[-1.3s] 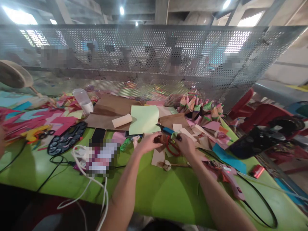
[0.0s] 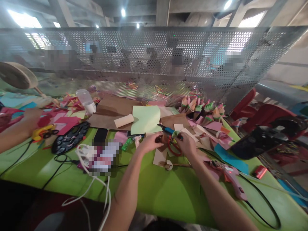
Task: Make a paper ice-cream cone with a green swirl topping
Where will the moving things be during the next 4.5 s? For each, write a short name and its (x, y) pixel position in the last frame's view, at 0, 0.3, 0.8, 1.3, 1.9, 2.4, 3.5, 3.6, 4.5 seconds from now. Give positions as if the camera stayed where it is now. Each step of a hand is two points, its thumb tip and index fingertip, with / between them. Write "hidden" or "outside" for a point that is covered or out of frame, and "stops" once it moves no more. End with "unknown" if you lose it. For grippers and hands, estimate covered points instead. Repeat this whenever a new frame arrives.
brown paper cone: (159, 139) (160, 139) (159, 139) (161, 136) (164, 138) (160, 133) (154, 131) stops
light green paper swirl: (175, 135) (175, 135) (175, 135) (176, 134) (177, 133) (176, 132) (164, 134) stops
left hand: (164, 145)/(165, 134) (163, 145)/(165, 134) (163, 144)/(165, 135) (164, 142)/(165, 136) (168, 145)/(168, 137) (167, 138)/(165, 133) unknown
right hand: (175, 137)/(176, 138) (175, 137)/(176, 138) (175, 138)/(176, 138) (175, 137)/(176, 137) (175, 137)/(176, 138) (174, 136)/(173, 135) stops

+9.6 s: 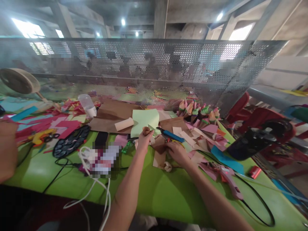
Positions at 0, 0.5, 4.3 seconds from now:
brown paper cone: (146, 132) (146, 132) (160, 137)
light green paper swirl: (155, 130) (155, 130) (169, 139)
left hand: (153, 131)/(149, 133) (153, 131)/(150, 132) (170, 140)/(164, 141)
right hand: (169, 148)/(164, 147) (178, 142)/(173, 135) (168, 143)/(170, 138)

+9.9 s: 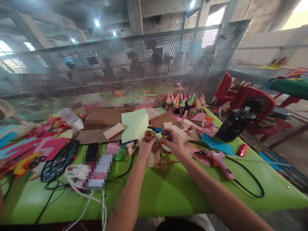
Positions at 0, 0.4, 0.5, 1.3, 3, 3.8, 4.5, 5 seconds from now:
brown paper cone: (149, 137) (149, 137) (149, 137) (153, 139) hidden (156, 139) (158, 142) (159, 141)
light green paper swirl: (158, 135) (157, 135) (157, 135) (159, 136) (161, 135) (167, 131) (162, 136) (162, 134)
right hand: (161, 138)/(163, 132) (162, 140)/(159, 135) (162, 140)/(158, 135) (162, 143)/(159, 138) (162, 140)/(161, 138) (165, 136)/(166, 135) (161, 140)/(163, 140) (162, 139)/(163, 140)

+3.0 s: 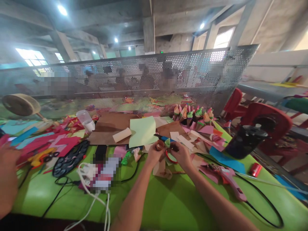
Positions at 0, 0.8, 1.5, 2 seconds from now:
light green paper swirl: (168, 143) (174, 139) (170, 144) (169, 142)
right hand: (168, 149)/(167, 146) (172, 144)/(173, 143) (168, 148)/(169, 148) (169, 147)/(170, 148)

